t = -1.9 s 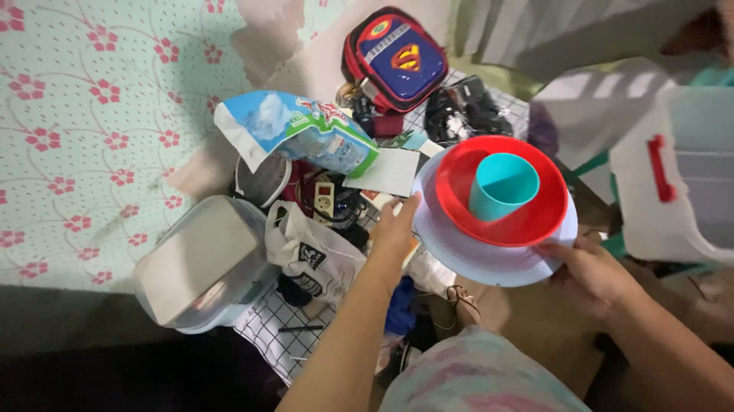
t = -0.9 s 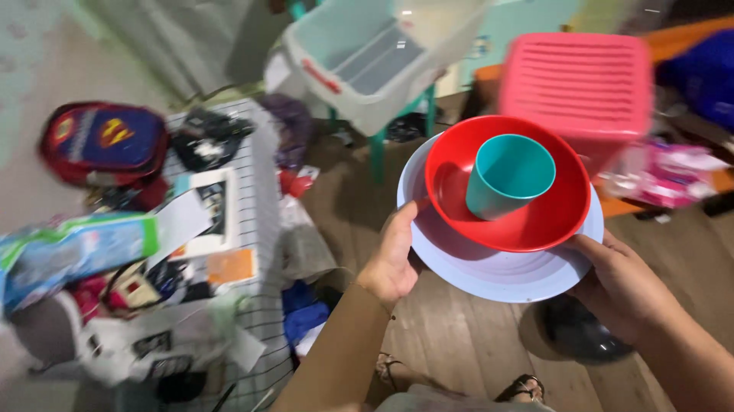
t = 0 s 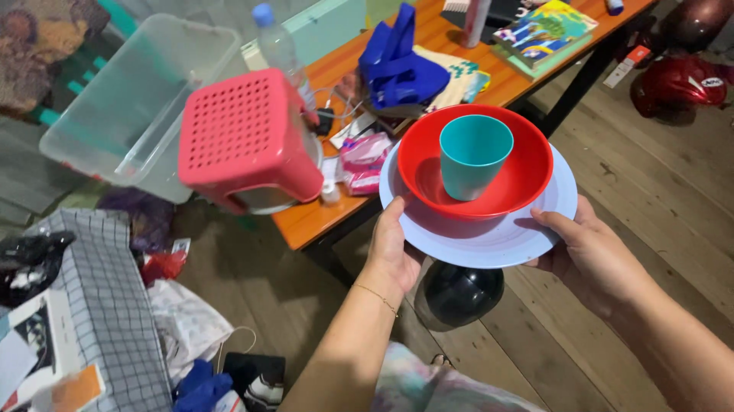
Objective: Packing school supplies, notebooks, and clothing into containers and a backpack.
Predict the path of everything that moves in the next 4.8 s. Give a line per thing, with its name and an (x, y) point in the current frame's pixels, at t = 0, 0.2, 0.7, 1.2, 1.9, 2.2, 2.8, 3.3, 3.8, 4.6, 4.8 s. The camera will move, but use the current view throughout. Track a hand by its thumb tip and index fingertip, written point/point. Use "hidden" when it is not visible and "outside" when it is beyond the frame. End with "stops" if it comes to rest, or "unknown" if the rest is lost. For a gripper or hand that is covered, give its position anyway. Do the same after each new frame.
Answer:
stack of pale blue plate, red bowl and teal cup: (477, 183) (506, 145) (559, 65) (618, 14) (573, 25) (561, 24) (552, 12) (499, 19) hidden hidden hidden
left hand: (399, 197)/(427, 190) (427, 163)/(451, 158) (475, 87)/(490, 91) (507, 61)/(515, 65) (506, 64)/(505, 68) (501, 67)/(500, 70) (479, 108)/(478, 107) (380, 221)/(379, 208) (267, 399)/(268, 380) outside outside
right hand: (540, 210)/(534, 192) (564, 175)/(559, 159) (600, 114)/(604, 102) (649, 51)/(642, 38) (591, 53)/(582, 49) (582, 50)/(573, 48) (577, 37)/(567, 36) (497, 107)/(487, 123) (314, 253)/(313, 262) (95, 402)/(99, 408) outside

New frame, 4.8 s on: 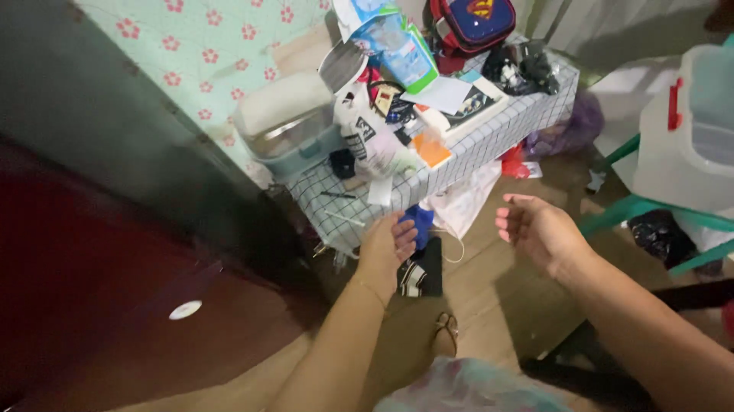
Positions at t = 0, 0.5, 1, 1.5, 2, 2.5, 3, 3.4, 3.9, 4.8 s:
white tablet box with colorful print: (464, 105) (464, 105) (464, 105) (464, 105) (427, 110) (428, 104) (431, 104) (440, 110) (491, 104) (641, 173)
left hand: (392, 217)/(402, 214) (397, 148)/(406, 146) (413, 96)/(420, 97) (416, 88)/(420, 94) (393, 102)/(387, 112) (397, 89)/(388, 102) (398, 92)/(392, 102) (405, 110)/(395, 124) (441, 97)/(428, 103) (567, 105)/(534, 120)
right hand: (522, 197)/(509, 196) (507, 124)/(497, 130) (504, 86)/(496, 92) (472, 87)/(470, 94) (462, 103)/(470, 103) (459, 92)/(470, 96) (465, 83)/(472, 92) (470, 89)/(470, 100) (534, 89)/(528, 106) outside/(707, 220)

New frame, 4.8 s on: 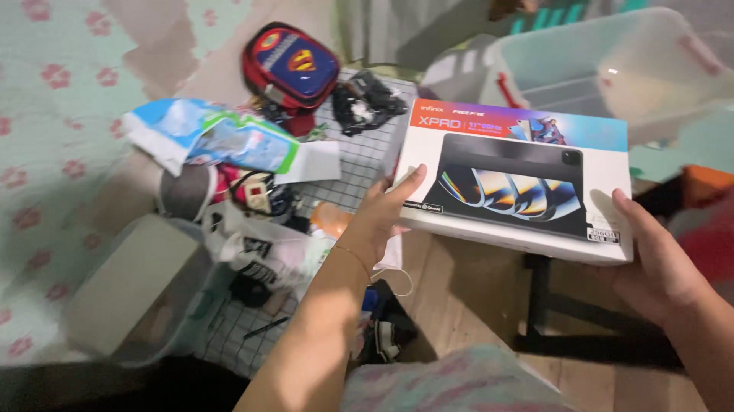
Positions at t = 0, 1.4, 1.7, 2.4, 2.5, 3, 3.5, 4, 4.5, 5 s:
white tablet box with colorful print: (513, 179) hidden outside outside outside outside outside outside stops
left hand: (418, 171)/(397, 179) outside outside outside outside outside outside outside outside outside

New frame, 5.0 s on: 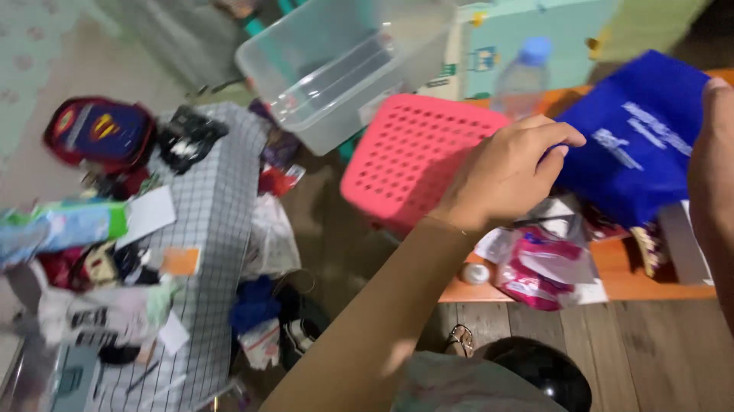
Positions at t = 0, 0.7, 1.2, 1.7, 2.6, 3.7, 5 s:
white plastic bag with black print: (105, 315) (105, 315) (69, 379) (122, 365) (85, 362) (361, 308) (650, 112)
left hand: (561, 150)/(576, 138) (151, 301)/(156, 289) (94, 372)/(85, 364) (101, 384)/(90, 390) (75, 355)/(78, 366) (257, 293)/(241, 244) (498, 156)/(495, 125)
right hand: (700, 101)/(691, 94) (178, 274)/(175, 274) (106, 330)/(101, 327) (97, 298)/(96, 302) (102, 315)/(103, 314) (359, 285)/(363, 272) (687, 113)/(676, 110)

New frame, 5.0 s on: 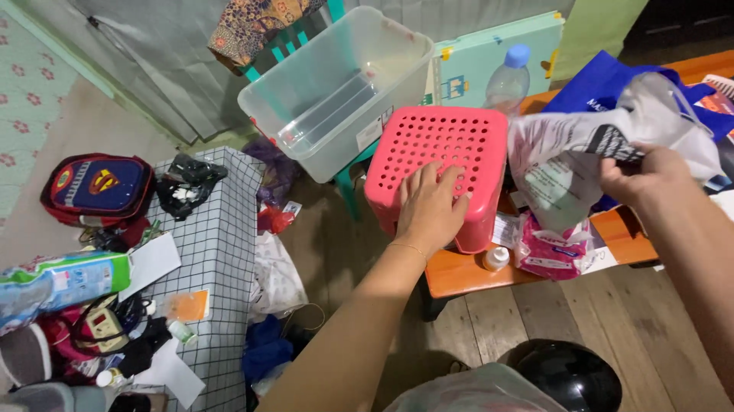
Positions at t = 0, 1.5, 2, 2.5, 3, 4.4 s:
tablet in off-white cover: outside outside outside outside outside (251, 260)
left hand: (467, 199)/(460, 170) (234, 269)/(226, 257) outside/(75, 411) outside outside (145, 321)/(179, 282)
right hand: (633, 143)/(624, 141) (266, 214)/(268, 222) (84, 332)/(84, 335) outside/(7, 371) (2, 376)/(14, 379) (306, 211)/(311, 220)

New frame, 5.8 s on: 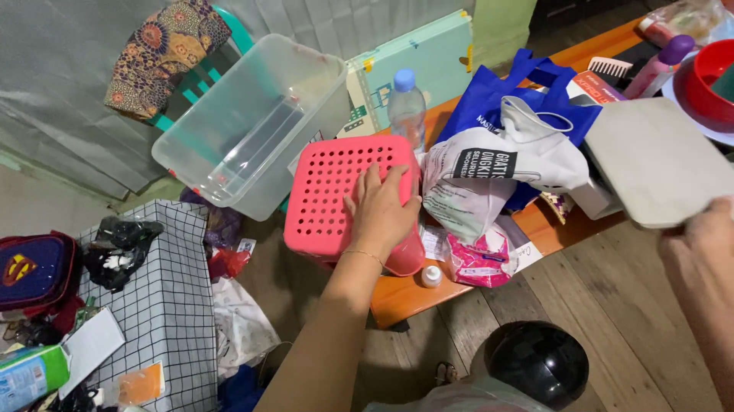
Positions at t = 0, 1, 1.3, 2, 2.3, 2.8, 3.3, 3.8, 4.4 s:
tablet in off-white cover: (659, 160) (625, 135) (619, 138) (615, 133) (575, 109) hidden hidden hidden hidden
blue and green detergent pouch: (32, 374) (32, 374) (32, 374) (32, 374) (32, 374) (32, 374) (32, 374) outside outside
left hand: (417, 201)/(402, 166) (418, 206)/(403, 163) (417, 210)/(404, 166) (419, 214)/(408, 163) (403, 217)/(395, 184) (206, 314)/(198, 301) outside outside outside
right hand: outside (671, 161)/(656, 162) (650, 160)/(635, 174) (610, 179)/(623, 214) (498, 152)/(511, 179) (214, 294)/(233, 310) (101, 353)/(123, 358) (96, 336)/(113, 340) (99, 312)/(116, 315)

